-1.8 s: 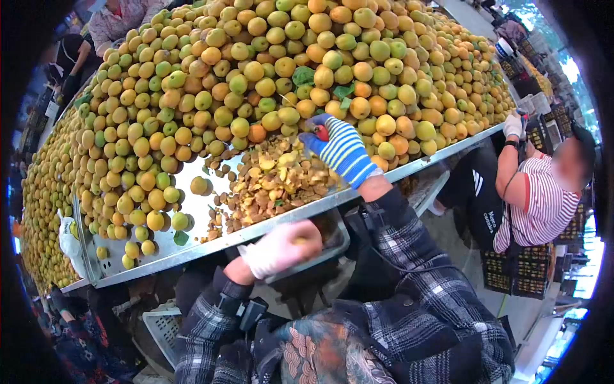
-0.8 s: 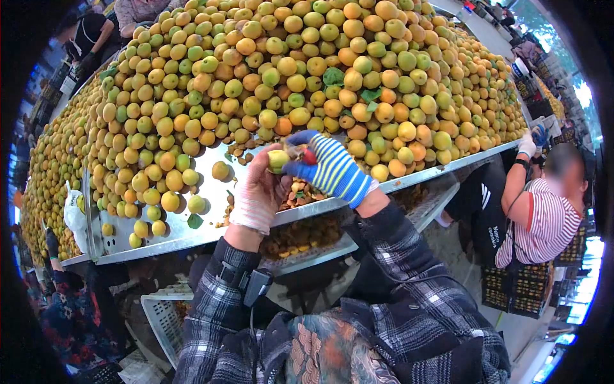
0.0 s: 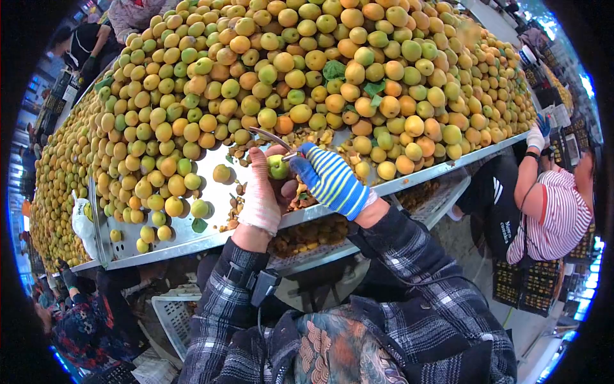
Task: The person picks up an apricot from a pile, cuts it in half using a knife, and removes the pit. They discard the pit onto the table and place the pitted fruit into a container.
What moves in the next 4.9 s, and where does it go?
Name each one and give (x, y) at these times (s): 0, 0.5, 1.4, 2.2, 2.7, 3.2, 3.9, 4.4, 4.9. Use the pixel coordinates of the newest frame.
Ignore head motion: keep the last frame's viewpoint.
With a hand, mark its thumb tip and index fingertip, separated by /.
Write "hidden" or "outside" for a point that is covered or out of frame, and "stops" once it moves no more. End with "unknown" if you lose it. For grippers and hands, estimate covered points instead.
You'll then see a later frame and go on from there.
curved knife with red handle: (291, 154) (301, 145) (303, 156) (300, 154) (302, 163) (300, 159) (297, 167) (293, 163) (293, 162)
yellow-green apricot: (278, 167) (284, 159) (282, 161) (273, 146) (268, 152) (277, 148) (275, 158) (271, 152) (270, 145)
left hand: (252, 149)/(282, 154) (272, 153)/(289, 148) (294, 162)/(286, 148) (259, 145)/(277, 129) (268, 154)/(258, 132) (274, 156)/(270, 145) (286, 163)/(249, 122) (252, 146)/(284, 142) (248, 143)/(284, 141)
right hand: (291, 161)/(298, 160) (303, 154)/(307, 150) (312, 145)/(308, 172) (299, 164)/(303, 160) (296, 172)/(310, 167) (301, 170)/(307, 162) (294, 177)/(304, 171) (291, 172)/(296, 158) (289, 170)/(298, 159)

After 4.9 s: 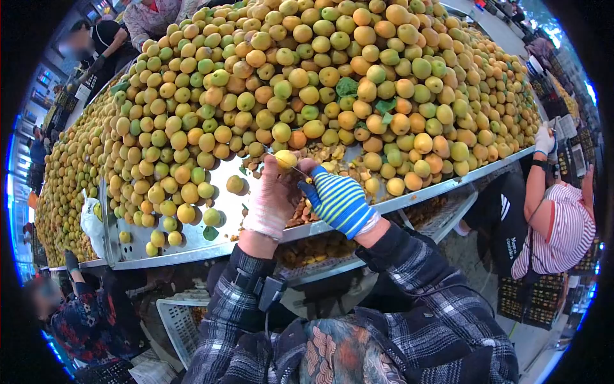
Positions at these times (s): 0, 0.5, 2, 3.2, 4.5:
curved knife with red handle: (306, 177) (304, 178) (302, 184) (328, 157) (339, 146)
yellow-green apricot: (285, 160) (283, 164) (292, 171) (310, 173) hidden
left hand: (264, 157)/(298, 157) (279, 162)/(291, 153) (289, 170)/(293, 159) (312, 170)/(302, 162) (282, 172)/(296, 173)
right hand: (302, 184)/(311, 174) (302, 187)/(311, 178) (296, 193)/(292, 196) (316, 165)/(319, 170) (327, 157)/(321, 148)

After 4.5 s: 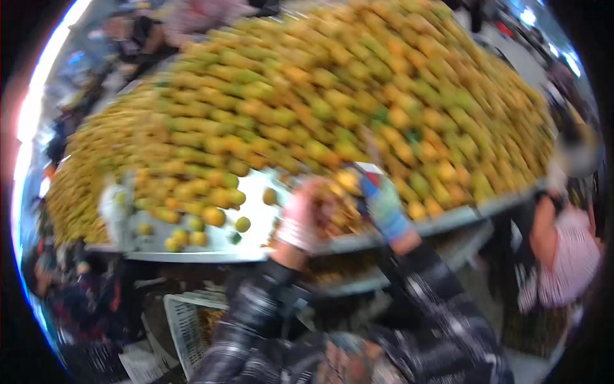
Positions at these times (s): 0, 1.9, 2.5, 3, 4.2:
curved knife with red handle: (370, 169) (393, 161) (399, 178) (376, 189) (399, 177)
yellow-green apricot: hidden (331, 211) (348, 220) hidden (350, 221)
left hand: (318, 187)/(330, 190) (321, 191)/(333, 197) (331, 187)/(353, 207) (330, 187)/(348, 205) (336, 187)/(350, 205)
right hand: (359, 178)/(354, 169) (377, 156)/(367, 175) (379, 165)/(377, 182) (346, 183)/(350, 184) (377, 167)/(372, 178)

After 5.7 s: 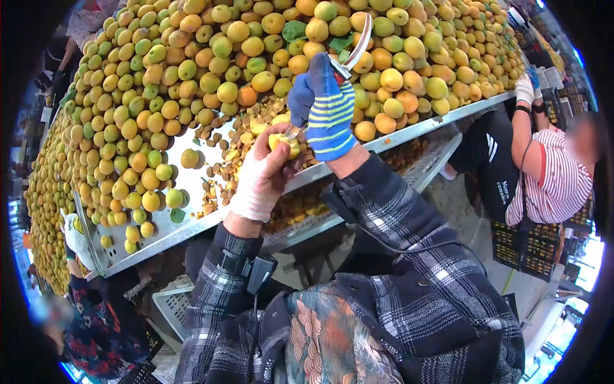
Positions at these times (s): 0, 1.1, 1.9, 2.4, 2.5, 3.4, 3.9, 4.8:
curved knife with red handle: (341, 70) (263, 134) (267, 129) (260, 131) (261, 130) (248, 137) (283, 99) (269, 126)
yellow-green apricot: (284, 146) (234, 123) (237, 119) (242, 121) (241, 120) (229, 126) (247, 128) (251, 124)
left hand: (281, 139)/(292, 128) (205, 119)/(238, 112) (216, 117)/(244, 111) (220, 116)/(251, 118) (217, 114)/(254, 110) (200, 116)/(238, 109) (220, 118)/(247, 115) (237, 120)/(245, 114)
right hand: (317, 54)/(313, 87) (254, 148)/(274, 139) (263, 141)/(271, 127) (255, 144)/(264, 128) (254, 140)/(271, 133) (243, 158)/(246, 155) (268, 110)/(278, 109) (246, 141)/(272, 124)

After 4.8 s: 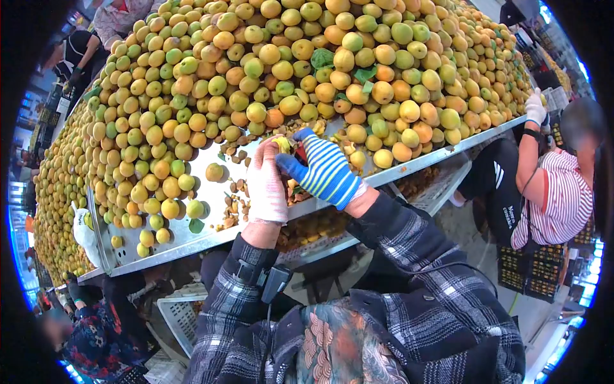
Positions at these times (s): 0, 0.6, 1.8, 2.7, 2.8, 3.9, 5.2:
curved knife with red handle: (298, 149) (304, 149) (347, 109) (396, 85) (399, 84) (344, 92) (283, 143)
yellow apricot: (290, 106) (290, 106) (290, 106) (305, 96) (305, 101) (295, 117) (263, 144)
left hand: (270, 141)/(277, 136) (277, 146)/(282, 144) (310, 169)/(313, 162) (309, 104)/(308, 97) (318, 115)/(317, 106) (299, 122)/(288, 104) (263, 152)/(255, 125)
right hand: (277, 162)/(300, 147) (286, 151)/(300, 149) (332, 113)/(341, 109) (383, 84)/(389, 90) (389, 83)/(393, 86) (346, 97)/(348, 103) (292, 127)/(290, 159)

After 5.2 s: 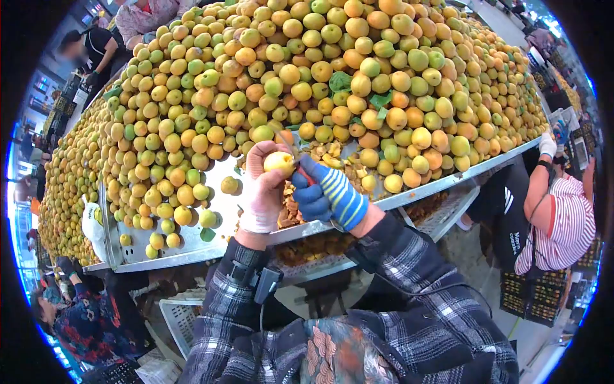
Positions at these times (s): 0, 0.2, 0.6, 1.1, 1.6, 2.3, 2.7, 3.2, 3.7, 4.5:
curved knife with red handle: (298, 165) (294, 168) (306, 170) (309, 166) (308, 169) (306, 171) (310, 177) (326, 179) (320, 159) (384, 132)
yellow apricot: (279, 164) (272, 159) (280, 160) (285, 153) (289, 159) (288, 164) (261, 160) (311, 179) (294, 165) (328, 206)
left hand: (279, 173)/(273, 145) (266, 168)/(268, 139) (276, 167)/(274, 136) (256, 148)/(289, 140) (283, 159)/(278, 137) (299, 161)/(289, 148) (253, 157)/(267, 143) (311, 187)/(321, 160) (286, 167)/(291, 139) (304, 167)/(335, 190)
right hand: (308, 151)/(304, 181) (293, 172)/(295, 184) (301, 179)/(310, 178) (305, 175)/(317, 168) (303, 180)/(318, 177) (300, 184)/(309, 182) (306, 189)/(321, 187) (310, 192)/(308, 169) (303, 173)/(317, 172) (355, 124)/(353, 139)

